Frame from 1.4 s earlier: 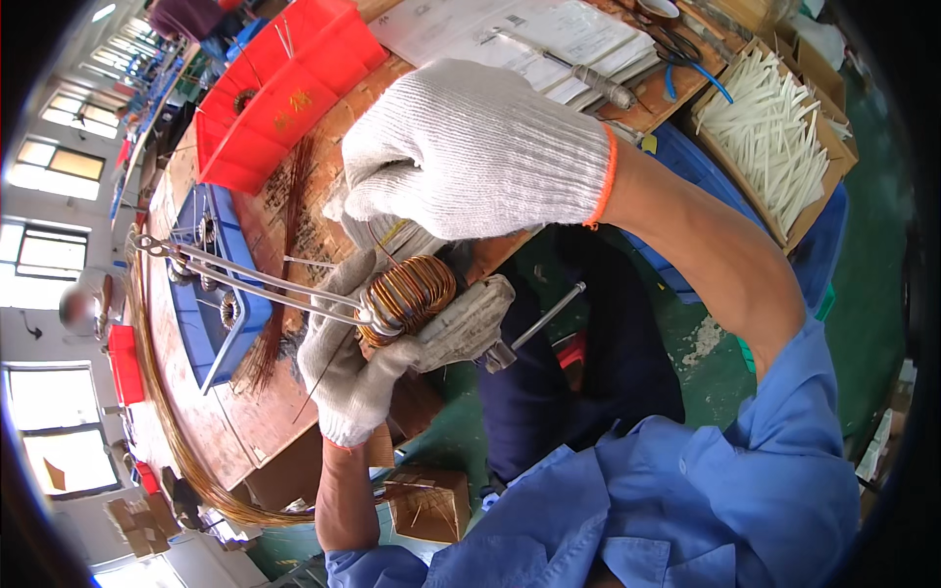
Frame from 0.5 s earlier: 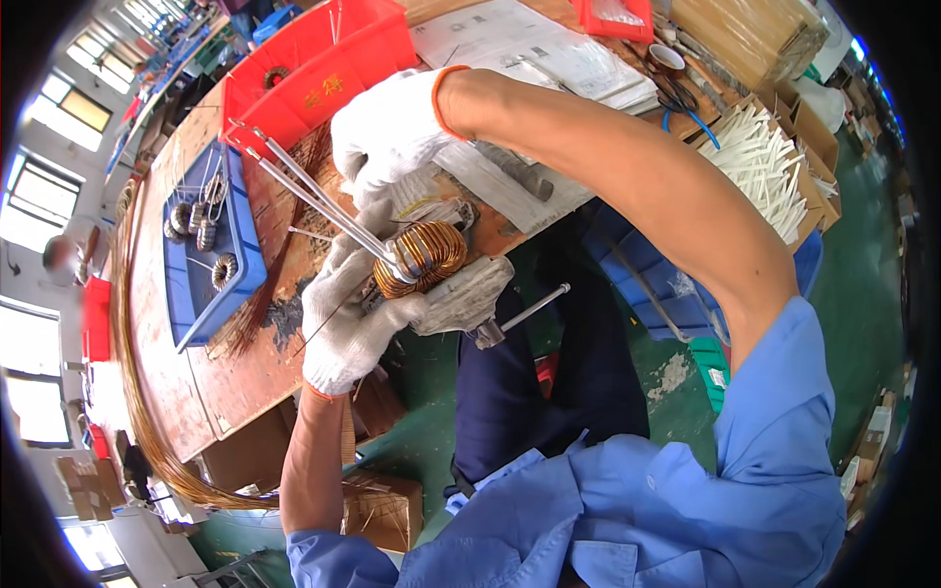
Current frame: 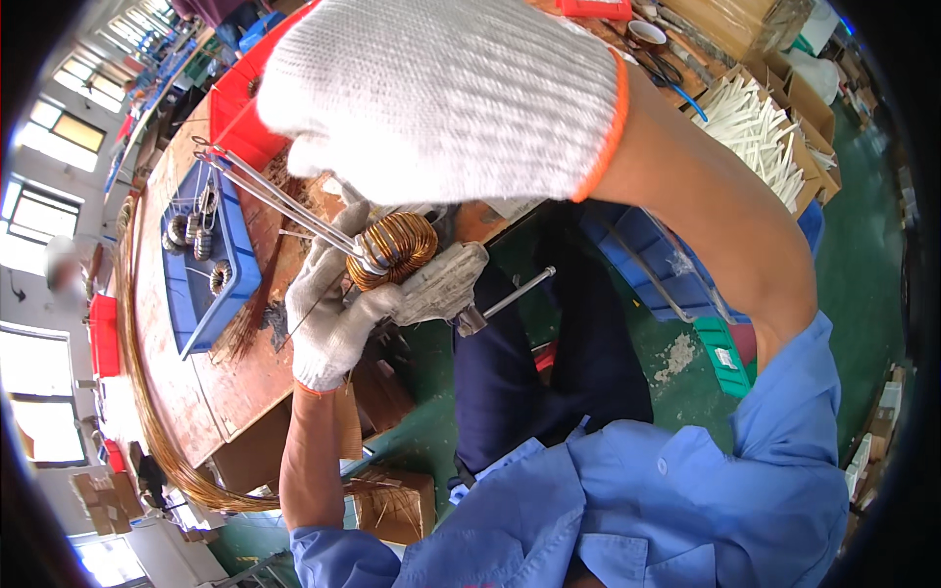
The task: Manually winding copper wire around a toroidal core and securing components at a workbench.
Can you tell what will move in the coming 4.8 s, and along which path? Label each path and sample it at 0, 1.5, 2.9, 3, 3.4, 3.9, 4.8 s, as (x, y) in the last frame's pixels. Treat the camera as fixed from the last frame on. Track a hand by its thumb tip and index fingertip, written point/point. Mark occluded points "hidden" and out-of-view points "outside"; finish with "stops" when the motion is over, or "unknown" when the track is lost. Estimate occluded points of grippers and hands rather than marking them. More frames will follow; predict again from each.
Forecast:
copper-wound toroidal coil: (393, 250) (381, 248) (370, 264) (384, 258) (384, 258) (397, 253) (339, 386)
flat metal blade tool: hidden (510, 289) (601, 411) (624, 355) (474, 169) stops
metal vise handle: (515, 294) (515, 294) (515, 294) (515, 294) (515, 294) (500, 307) hidden
left hand: (400, 291)/(363, 221) (391, 282)/(348, 212) (376, 316)/(334, 234) (375, 334)/(315, 268) (386, 277)/(404, 185) (382, 263)/(390, 225) (343, 399)/(319, 343)
right hand: (368, 126)/(367, 100) (565, 382)/(550, 354) (634, 456)/(627, 436) (650, 412)/(645, 394) (482, 249)/(494, 236) (509, 261)/(536, 286) (443, 396)/(440, 376)

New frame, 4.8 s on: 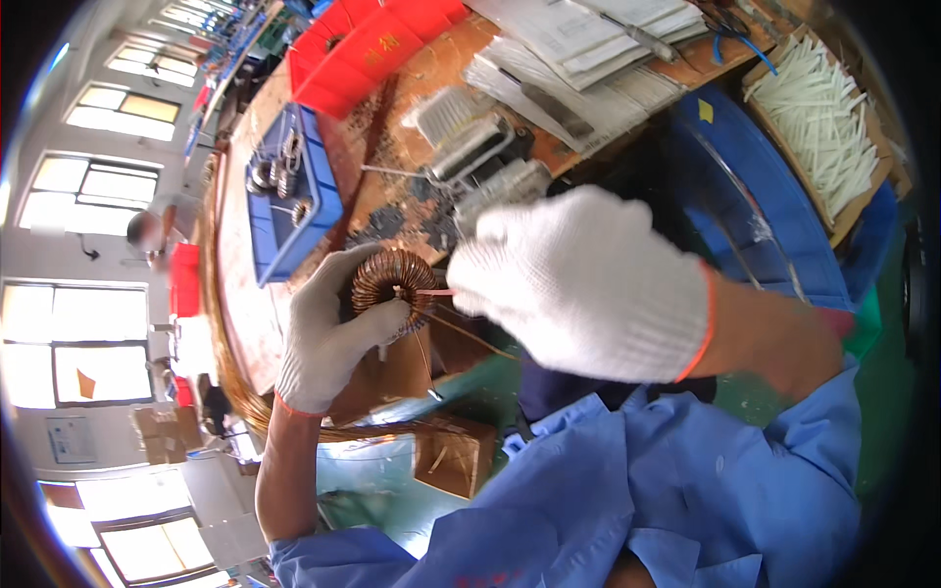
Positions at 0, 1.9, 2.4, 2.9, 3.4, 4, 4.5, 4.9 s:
copper-wound toroidal coil: (394, 290) (506, 294) (506, 300) (508, 296) (521, 307) (517, 309) stops
left hand: (398, 305)/(384, 255) (477, 292)/(508, 236) (466, 302)/(506, 242) (472, 294)/(506, 235) (487, 304)/(532, 245) (469, 291)/(531, 249) (460, 264)/(531, 246) (477, 277)/(530, 253)
right hand: (491, 302)/(490, 281) (595, 268)/(588, 251) (582, 230)/(587, 215) (615, 255)/(610, 239) (597, 201)/(600, 188) (589, 212)/(593, 197) (606, 204)/(597, 190) (608, 226)/(610, 209)

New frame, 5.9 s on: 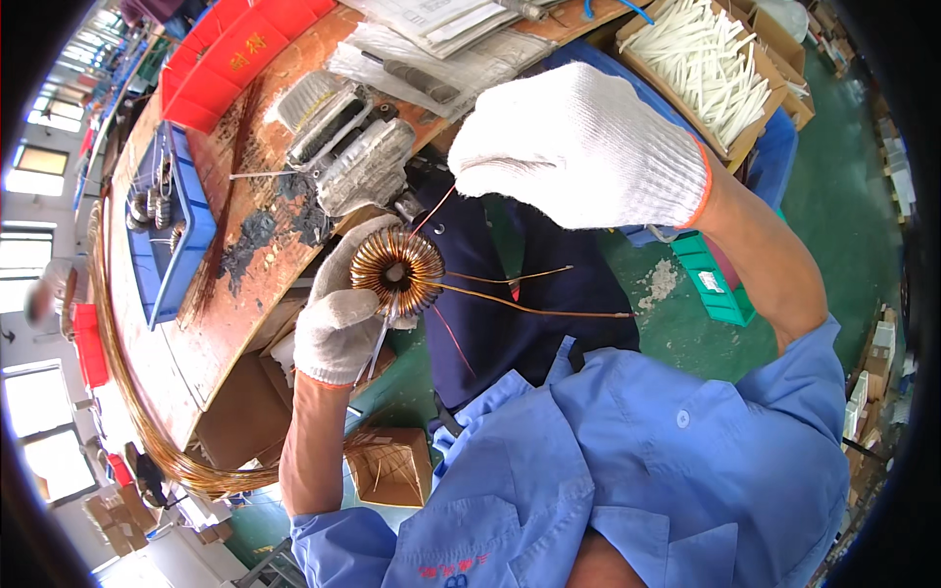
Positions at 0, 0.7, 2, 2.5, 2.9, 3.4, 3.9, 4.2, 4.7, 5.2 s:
copper-wound toroidal coil: (397, 273) (443, 310) (453, 332) (453, 333) (455, 343) (462, 349) (467, 357) (467, 355) (456, 360) (420, 319)
left hand: (364, 297)/(393, 221) (435, 320)/(452, 286) (416, 332)/(449, 313) (444, 350)/(453, 311) (469, 346)/(449, 318) (472, 361)/(456, 324) (470, 376)/(461, 328) (471, 373)/(461, 325) (454, 374)/(448, 332) (416, 346)/(423, 277)
right hand: (479, 184)/(480, 167) (512, 315)/(520, 304) (498, 320)/(496, 314) (515, 322)/(512, 315) (514, 326)/(511, 317) (536, 343)/(535, 335) (543, 368)/(538, 359) (542, 383)/(538, 372) (537, 355)/(534, 342) (502, 244)/(493, 227)

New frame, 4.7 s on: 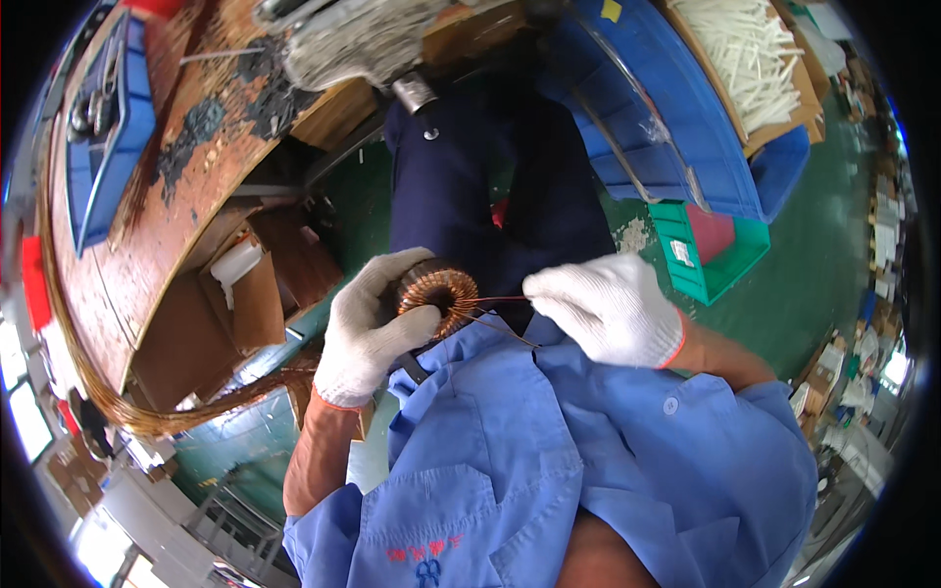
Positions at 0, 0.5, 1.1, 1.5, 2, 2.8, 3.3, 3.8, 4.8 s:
copper-wound toroidal coil: (438, 298) (408, 245) (446, 230) (452, 225) (461, 212) (494, 184) (492, 193) (506, 206) (501, 216)
left hand: (434, 316)/(426, 261) (403, 284)/(415, 188) (452, 207)/(449, 184) (463, 186)/(461, 183) (461, 176)/(462, 168) (492, 189)/(473, 152) (498, 197)/(465, 164) (509, 224)/(451, 156) (489, 233)/(431, 157)
right hand: (540, 305)/(539, 290) (556, 163)/(550, 136) (481, 90)/(466, 79) (466, 122)/(458, 127) (507, 136)/(459, 130) (518, 215)/(518, 189) (505, 250)/(539, 218) (557, 257)/(585, 263) (600, 155)/(571, 191)

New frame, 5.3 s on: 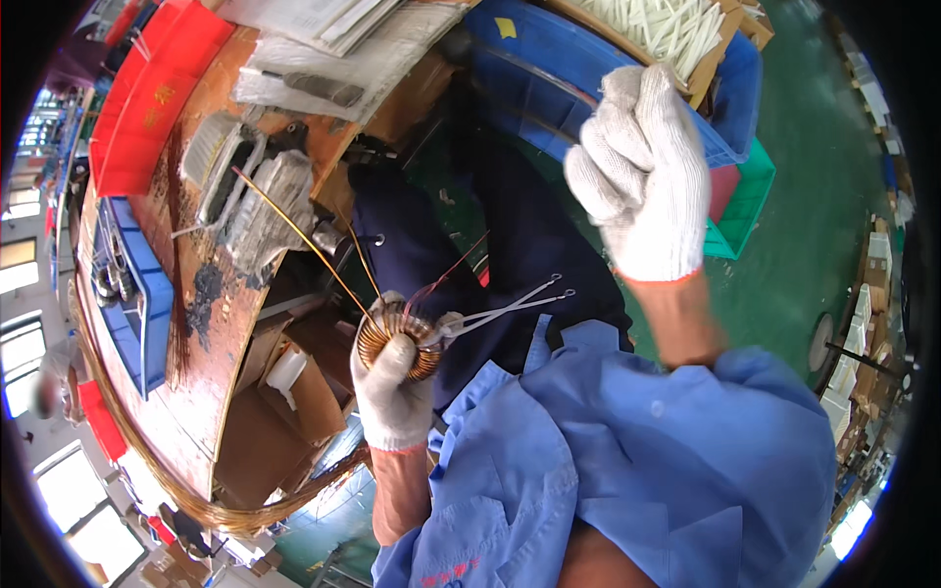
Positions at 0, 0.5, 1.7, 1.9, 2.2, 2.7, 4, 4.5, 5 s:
copper-wound toroidal coil: (398, 345) (401, 365) (385, 372) (383, 353) (350, 351) (292, 339) (85, 174) (116, 103) (98, 140)
left hand: (399, 344)/(395, 296) (394, 367)/(400, 311) (323, 341)/(392, 295) (264, 307)/(379, 270) (231, 322)/(351, 265) (247, 389)/(306, 271) (86, 194)/(83, 153) (112, 107)/(112, 97) (96, 157)/(96, 126)
right hand: (664, 73)/(622, 100) (494, 284)/(485, 279) (417, 318)/(404, 324) (443, 268)/(438, 289) (440, 260)/(417, 270) (373, 228)/(359, 246) (271, 196)/(243, 166) (291, 244)/(269, 218) (198, 152)/(182, 107)

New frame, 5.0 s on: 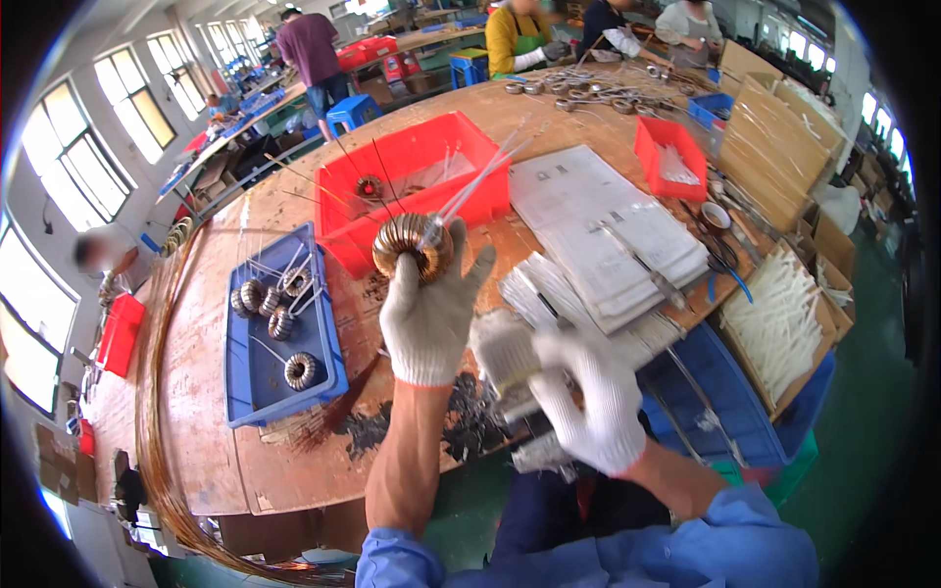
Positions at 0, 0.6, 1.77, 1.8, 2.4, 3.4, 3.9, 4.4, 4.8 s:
copper-wound toroidal coil: (412, 248) (493, 364) (362, 250) (363, 246) (438, 117) hidden hidden hidden hidden
metal vise handle: (562, 469) (562, 469) (562, 469) (562, 469) (562, 469) hidden hidden (561, 464) (522, 483)
partly wound toroidal core with white leads: (300, 370) (300, 370) (300, 370) (300, 370) (300, 370) (303, 372) (367, 374) (500, 391) (491, 389)
left hand: (400, 261)/(416, 233) (444, 422)/(502, 347) (319, 324)/(353, 227) (303, 331)/(347, 232) (401, 322)/(383, 283) (303, 369)/(291, 385) (374, 381)/(355, 340) (515, 406)/(517, 369) (506, 404)/(493, 369)
right hand: (537, 380)/(549, 342) (504, 368)/(460, 322) (369, 245)/(350, 200) (368, 248)/(347, 201) (429, 112)/(425, 99) (568, 211)/(561, 208) (603, 461)/(600, 449) (575, 454)/(577, 447) (537, 508)/(513, 489)

